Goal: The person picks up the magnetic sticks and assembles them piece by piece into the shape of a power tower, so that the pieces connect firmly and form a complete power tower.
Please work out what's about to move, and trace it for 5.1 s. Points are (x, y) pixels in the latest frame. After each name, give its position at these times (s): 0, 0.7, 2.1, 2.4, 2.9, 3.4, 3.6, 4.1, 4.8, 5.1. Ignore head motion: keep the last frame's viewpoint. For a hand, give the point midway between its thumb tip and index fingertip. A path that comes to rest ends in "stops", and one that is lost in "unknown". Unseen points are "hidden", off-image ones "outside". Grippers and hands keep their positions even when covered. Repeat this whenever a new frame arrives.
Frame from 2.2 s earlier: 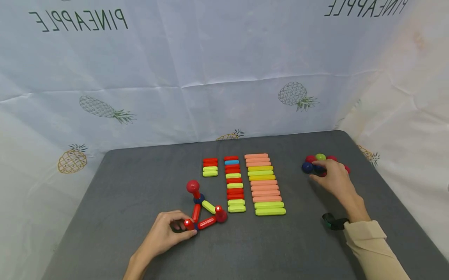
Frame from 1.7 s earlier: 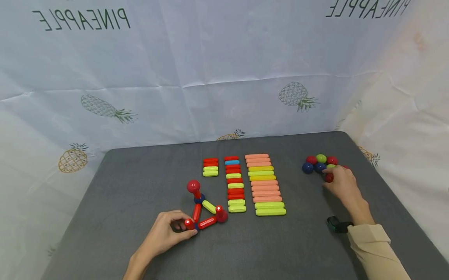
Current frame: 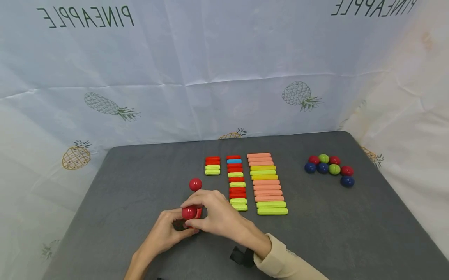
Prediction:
magnetic stick-and-ball tower: (198, 204) (199, 203) (206, 210) stops
blue magnetic ball: (347, 181) (347, 181) (348, 181) (350, 184) (343, 179) (285, 166) (251, 178) (218, 203) stops
right hand: (182, 218) (182, 222) (355, 180) (355, 184) (345, 179) (284, 169) (249, 183) (213, 208) stops

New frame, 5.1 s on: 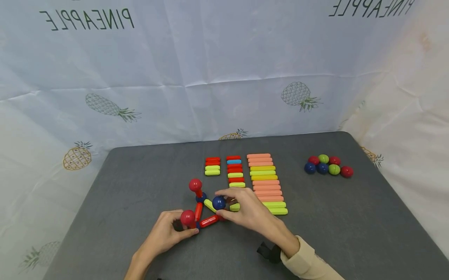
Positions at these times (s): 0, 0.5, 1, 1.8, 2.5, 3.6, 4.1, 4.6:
magnetic stick-and-ball tower: (206, 212) (205, 211) (206, 212) (204, 220) (199, 222) (197, 219) (203, 219) (191, 218)
red magnetic ball: (187, 218) (187, 217) (187, 218) (183, 225) (183, 224) (183, 224) (182, 221) (171, 204)
blue magnetic ball: (219, 203) (219, 203) (219, 203) (217, 219) (214, 217) hidden (216, 222) (188, 231)
long lime-green magnetic stick: (276, 211) (276, 211) (268, 211) (222, 201) (193, 220) (198, 226) (199, 226) (180, 215)
long lime-green magnetic stick: (273, 205) (273, 205) (273, 205) (273, 205) (273, 205) (273, 205) (273, 205) (263, 204)
left hand: (196, 232) (196, 231) (199, 230) (191, 235) (184, 229) (186, 229) (196, 231) (175, 222)
right hand: (215, 207) (255, 203) (265, 220) (219, 201) (191, 224) (191, 230) (215, 204) (248, 205)

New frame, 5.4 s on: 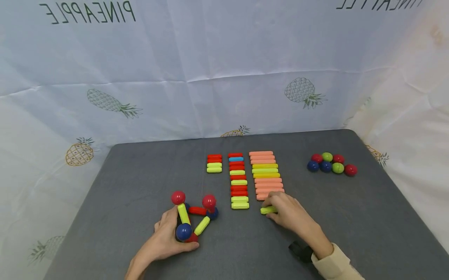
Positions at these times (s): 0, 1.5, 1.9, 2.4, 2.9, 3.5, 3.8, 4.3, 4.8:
red magnetic ball: (178, 198) (196, 194) (201, 191) stops
blue magnetic ball: (183, 232) (179, 226) (179, 219) stops
long lime-green magnetic stick: (183, 214) (192, 209) (195, 205) (195, 204) (196, 202) (195, 207) stops
long lime-green magnetic stick: (269, 210) (197, 226) stops
left hand: (190, 227) (188, 236) (187, 229) (186, 230) (186, 228) (187, 231) (177, 220) (184, 219) (191, 217)
right hand: (266, 215) (189, 233) (189, 228) (187, 228) (181, 228) (215, 232) (212, 235) stops

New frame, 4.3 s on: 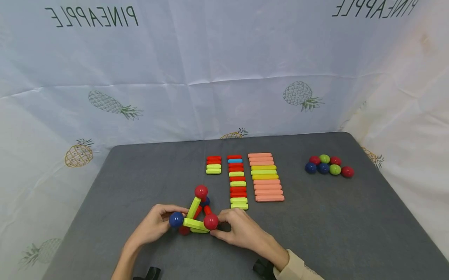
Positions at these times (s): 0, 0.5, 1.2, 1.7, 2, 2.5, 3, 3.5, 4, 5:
magnetic stick-and-ball tower: (197, 215) (198, 215) (197, 215) (197, 215) (198, 219) (198, 224) (200, 226) (206, 213) (206, 209) (206, 208)
red magnetic ball: (201, 191) (201, 191) (198, 190) (198, 191) (201, 194) (216, 218) (218, 223) (220, 218) (223, 214) hidden
blue magnetic ball: (176, 220) (177, 221) (177, 221) (177, 221) (175, 221) (186, 202) (192, 201) (206, 186) stops
long lime-green magnetic stick: (194, 208) (194, 208) (193, 207) (192, 208) (193, 210) (202, 215) (206, 216) (212, 211) (218, 206) hidden
long lime-green magnetic stick: (195, 224) (196, 225) (195, 225) (196, 225) (192, 228) (188, 223) (190, 223) (202, 206) (202, 202) (204, 201)
long peach magnetic stick: (269, 198) (269, 198) (269, 198) (266, 198) (267, 202) (265, 205) (252, 194) (212, 194) (208, 214) (210, 219)
left hand: (183, 220) (191, 218) (188, 218) (189, 228) (193, 229) (186, 218) (195, 233) (199, 226) (191, 221) (193, 221)
right hand: (210, 235) (211, 236) (214, 232) (266, 204) (267, 207) (264, 208) (248, 196) (208, 197) (202, 219) (200, 223)

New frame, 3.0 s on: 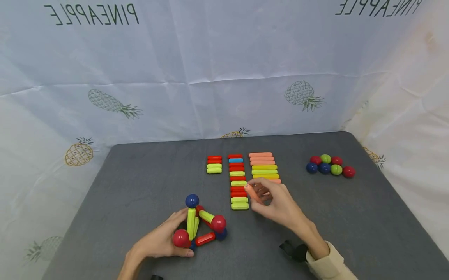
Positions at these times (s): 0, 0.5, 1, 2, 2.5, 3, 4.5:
magnetic stick-and-ball tower: (200, 226) (207, 212) (206, 209) (207, 208) (208, 209) (211, 211) (204, 216)
red magnetic ball: (218, 222) (221, 218) (223, 213) hidden hidden (229, 214) (222, 220)
blue magnetic ball: (192, 201) (206, 186) (209, 186) (209, 187) (210, 186) (210, 187) (202, 192)
long lime-green magnetic stick: (206, 216) (212, 211) (218, 206) hidden hidden (219, 204) (213, 209)
long lime-green magnetic stick: (191, 222) (202, 205) (203, 202) (204, 201) (206, 202) (205, 203) (198, 210)
long peach magnetic stick: (253, 194) (213, 194) (208, 214) (210, 220) (212, 219) (212, 220) (206, 227)
left hand: (195, 233) (199, 225) (191, 220) (193, 221) (196, 222) (200, 231) (186, 226)
right hand: (249, 196) (208, 197) (202, 219) (200, 223) (199, 221) (218, 171) (212, 181)

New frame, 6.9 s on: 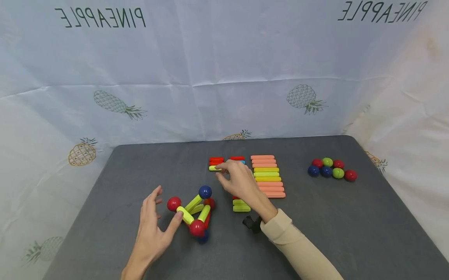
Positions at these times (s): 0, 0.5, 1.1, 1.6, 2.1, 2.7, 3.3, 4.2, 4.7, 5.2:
red magnetic ball: (197, 228) (195, 226) (188, 231) (184, 226) (183, 213) (184, 214) (180, 211) (179, 206) (179, 202) (184, 196)
blue magnetic ball: (205, 192) (204, 192) (213, 202) (218, 211) (216, 207) (214, 212) (212, 216) (207, 215) (200, 226) (194, 228)
long lime-green magnetic stick: (204, 213) (204, 213) (204, 222) (205, 224) (203, 218) (202, 219) (201, 220) (195, 219) hidden hidden
long lime-green magnetic stick: (193, 203) (193, 203) (199, 206) (207, 207) (212, 202) (210, 201) (208, 200) (206, 203) (208, 213) (207, 218)
long peach magnetic stick: hidden hidden hidden (193, 212) hidden hidden hidden (193, 201) (196, 204) (201, 205)
short lime-green magnetic stick: (185, 215) (184, 215) (186, 213) (191, 207) (194, 198) (194, 198) (191, 197) (190, 196) (194, 197) (200, 198)
short lime-green magnetic stick: (215, 168) (213, 167) (216, 180) (208, 179) (202, 208) (200, 213) (197, 212) (191, 211) stops
short red magnetic stick: (217, 163) (217, 163) (217, 163) (217, 163) (217, 163) (217, 163) (217, 163) (214, 163) (217, 178) (207, 174)
left hand: (171, 201) (187, 209) (187, 211) (189, 213) (188, 211) (187, 213) (183, 211) (195, 208) (192, 208) (188, 211)
right hand: (215, 174) (212, 174) (212, 182) (200, 184) (194, 215) (194, 219) (195, 203) (214, 169) (215, 180) (202, 180)

